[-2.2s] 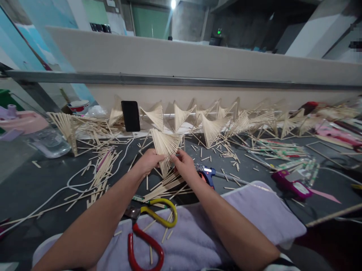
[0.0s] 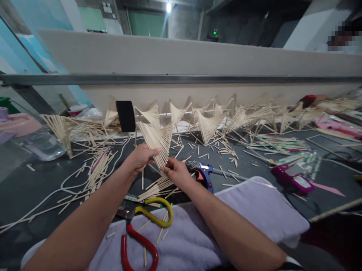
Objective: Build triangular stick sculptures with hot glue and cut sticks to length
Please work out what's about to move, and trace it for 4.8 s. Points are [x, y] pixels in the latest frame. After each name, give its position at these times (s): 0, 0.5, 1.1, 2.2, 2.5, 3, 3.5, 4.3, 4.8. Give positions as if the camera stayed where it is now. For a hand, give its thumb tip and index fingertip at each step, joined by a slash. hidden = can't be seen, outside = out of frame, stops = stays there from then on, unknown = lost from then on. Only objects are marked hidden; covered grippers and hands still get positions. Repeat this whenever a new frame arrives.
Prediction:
twisted triangular stick sculpture: [158, 141] [163, 141] [167, 142] [161, 141] [144, 135] [139, 132] [139, 132] [144, 132] [151, 136]
blue hot glue gun: [203, 172] [203, 172] [203, 172] [203, 172] [203, 172] [203, 172] [199, 168] [192, 161] [191, 163]
left hand: [163, 151]/[164, 148] [167, 153]/[170, 150] [170, 156]/[173, 154] [165, 152]/[167, 150] [149, 143]/[148, 140] [145, 141]/[145, 138] [144, 141]/[146, 137] [148, 141]/[151, 138] [155, 145]/[159, 142]
right hand: [162, 169]/[160, 165] [170, 158]/[168, 154] [174, 156]/[170, 157] [171, 156]/[169, 148] [184, 148]/[181, 143] [218, 162]/[212, 159] [202, 177]/[206, 179] [180, 170]/[181, 167] [182, 171]/[184, 171]

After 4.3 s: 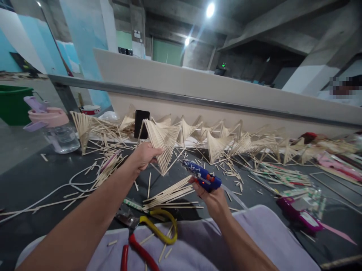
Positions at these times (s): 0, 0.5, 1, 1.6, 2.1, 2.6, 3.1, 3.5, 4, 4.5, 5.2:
twisted triangular stick sculpture: [163, 142] [169, 146] [170, 146] [169, 146] [169, 146] [167, 145] [165, 145] [165, 146] [163, 146] [163, 146] [167, 146]
blue hot glue gun: [204, 177] [203, 178] [200, 179] [199, 180] [197, 181] [196, 182] [197, 183] [195, 183] [194, 185] [191, 186] [204, 177]
left hand: [167, 150]/[167, 148] [173, 155]/[174, 153] [174, 155]/[176, 153] [174, 155]/[173, 153] [173, 155]/[173, 152] [172, 155]/[173, 151] [171, 154]/[170, 151] [171, 153]/[171, 150] [169, 152]/[169, 149] [169, 152]/[169, 148] [172, 154]/[172, 151]
right hand: [193, 184]/[192, 180] [194, 185]/[195, 185] [193, 185]/[195, 184] [192, 185]/[195, 186] [190, 185]/[193, 185] [189, 186]/[193, 185] [190, 187]/[194, 186] [189, 187]/[193, 187] [189, 189]/[192, 188] [188, 191]/[190, 186] [197, 183]/[197, 183]

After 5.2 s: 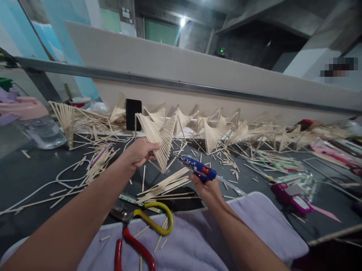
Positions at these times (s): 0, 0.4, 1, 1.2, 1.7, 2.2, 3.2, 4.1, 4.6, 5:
twisted triangular stick sculpture: [159, 138] [163, 141] [162, 140] [163, 142] [177, 151] [181, 154] [181, 154] [186, 177] [190, 197] [195, 202]
blue hot glue gun: [200, 169] [206, 162] [211, 178] [208, 180] [215, 183] stops
left hand: [165, 146]/[165, 142] [168, 149]/[168, 147] [164, 150]/[167, 148] [165, 153]/[167, 151] [175, 163]/[178, 162] [181, 167]/[182, 167] [181, 166]/[183, 164] unknown
right hand: [192, 175]/[192, 174] [196, 168]/[193, 171] [213, 170]/[207, 183] [213, 178]/[222, 192] [179, 166]/[179, 159] [182, 167]/[182, 161] [175, 177]/[184, 163] [207, 158]/[207, 155] [217, 161]/[210, 147] [201, 172]/[195, 169]

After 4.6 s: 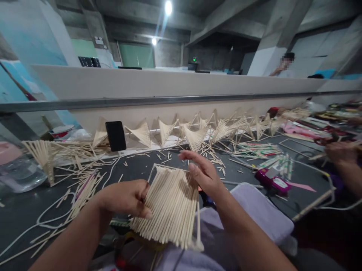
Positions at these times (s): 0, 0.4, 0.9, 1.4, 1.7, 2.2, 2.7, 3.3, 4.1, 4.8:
twisted triangular stick sculpture: [170, 205] [173, 209] [173, 208] [171, 203] [171, 199] [171, 201] [170, 199] [168, 203] [167, 198] [169, 196]
left hand: [149, 219]/[154, 221] [157, 222]/[159, 222] [155, 219]/[158, 219] [159, 197]/[162, 203] [163, 189]/[163, 196] [163, 189]/[167, 192] [166, 184]/[156, 192] [171, 197]/[175, 195] [170, 192]/[172, 194] [164, 178]/[162, 187]
right hand: [188, 166]/[181, 155] [170, 181]/[170, 178] [163, 180]/[172, 178] [165, 174]/[173, 175] [166, 170]/[174, 173] [167, 170]/[176, 173] [168, 166]/[178, 172] [164, 170]/[174, 174] [166, 170]/[169, 174] [166, 170]/[171, 174]

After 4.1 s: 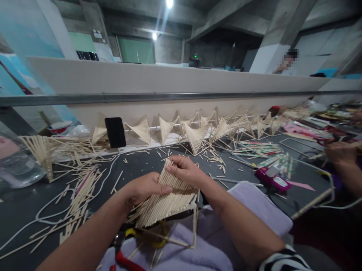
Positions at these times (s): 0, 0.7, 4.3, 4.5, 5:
twisted triangular stick sculpture: [169, 196] [171, 194] [167, 168] [167, 170] [132, 162]
left hand: [172, 190]/[174, 192] [165, 176]/[163, 185] [155, 167]/[151, 174] [157, 169]/[153, 177] [118, 157]/[124, 153]
right hand: [167, 168]/[170, 172] [168, 168]/[172, 172] [182, 154]/[179, 154] [175, 164]/[171, 160] [188, 150]/[180, 158]

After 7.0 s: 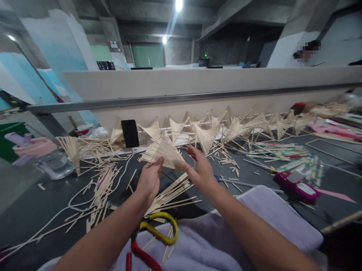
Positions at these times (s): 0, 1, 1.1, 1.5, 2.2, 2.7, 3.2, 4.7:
twisted triangular stick sculpture: [162, 151] [177, 157] [180, 156] [186, 154] [178, 163] [184, 154] [173, 166] [170, 155]
left hand: [165, 158]/[165, 156] [179, 171]/[179, 163] [188, 178]/[187, 167] [165, 156]/[166, 152] [171, 161]/[172, 158] [160, 159]/[166, 158] [173, 165]/[175, 158] [172, 159]/[166, 149]
right hand: [185, 166]/[185, 160] [185, 163]/[183, 155] [188, 160]/[185, 155] [195, 156]/[193, 148] [186, 164]/[185, 159] [192, 158]/[192, 155] [183, 169]/[181, 164] [178, 174]/[176, 169]

